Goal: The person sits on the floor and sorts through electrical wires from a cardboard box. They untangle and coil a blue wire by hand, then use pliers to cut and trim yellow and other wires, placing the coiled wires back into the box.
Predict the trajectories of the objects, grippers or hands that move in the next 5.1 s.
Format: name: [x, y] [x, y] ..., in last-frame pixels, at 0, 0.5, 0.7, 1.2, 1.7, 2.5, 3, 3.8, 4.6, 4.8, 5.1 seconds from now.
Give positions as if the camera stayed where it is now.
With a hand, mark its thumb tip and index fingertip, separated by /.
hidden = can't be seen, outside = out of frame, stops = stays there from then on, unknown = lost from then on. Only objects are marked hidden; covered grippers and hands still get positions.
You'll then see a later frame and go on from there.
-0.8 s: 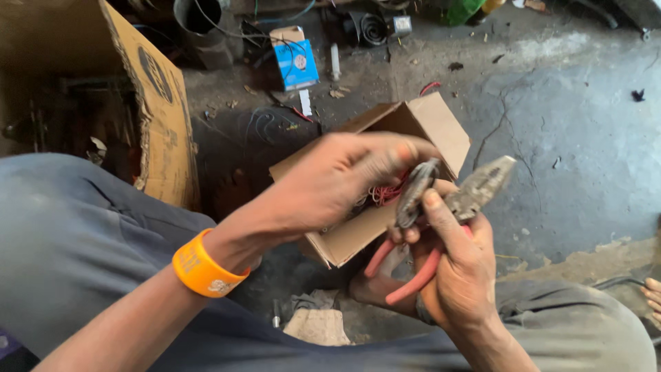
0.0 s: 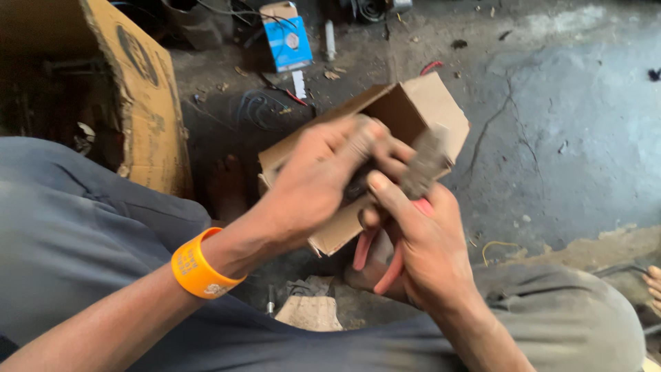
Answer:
red-handled pliers: [408, 202] [592, 156] [596, 134] outside [606, 146] [597, 136] [591, 124] [509, 157] [324, 233] [344, 261] [517, 186]
coiled dark wire: [362, 181] [353, 166] [350, 160] [343, 149] [343, 149] [343, 149] [343, 149] hidden hidden hidden hidden
light blue wire: [258, 109] [258, 109] [258, 109] [258, 109] [258, 109] [258, 109] [224, 102] [401, 152] [274, 140] [247, 151] [410, 144]
left hand: [369, 125]/[382, 159] [362, 180]/[356, 190] [370, 154]/[368, 140] [242, 98]/[240, 102] [255, 135]/[252, 128] [265, 126]/[255, 112] [231, 38]/[232, 37] [381, 159]/[404, 156] outside outside [384, 138]/[394, 155]
right hand: [384, 177]/[373, 150] [650, 112]/[608, 115] [654, 92]/[617, 96] outside [633, 100]/[615, 110] [624, 78]/[599, 85] [620, 67]/[592, 61] [443, 140]/[454, 101] [297, 218]/[291, 230] [306, 231]/[301, 238] [481, 148]/[460, 156]

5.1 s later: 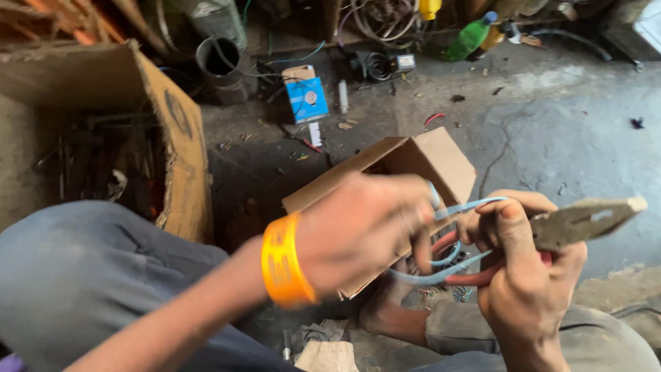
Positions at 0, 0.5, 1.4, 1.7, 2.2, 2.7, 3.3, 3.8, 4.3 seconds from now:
red-handled pliers: [532, 243] [397, 266] [477, 236] [401, 247] [444, 250] [475, 235] [441, 234] [445, 234] [474, 232]
light blue wire: [446, 215] [372, 196] [410, 218] [369, 186] [389, 172] [434, 231] [405, 213] [386, 202] [392, 224]
left hand: [420, 206]/[426, 218] [365, 144]/[405, 150] [387, 191]/[387, 229] [374, 141]/[398, 151] [404, 203]/[398, 189] [412, 205]/[414, 241] [405, 184]/[416, 219] [417, 203]/[405, 216] [413, 222]/[398, 242]
right hand: [497, 209]/[479, 214] [363, 255]/[357, 254] [425, 215]/[421, 202] [363, 242]/[368, 238] [406, 251]/[397, 248] [434, 213]/[420, 211] [406, 214]/[397, 211] [414, 223]/[414, 221] [434, 233]/[440, 222]

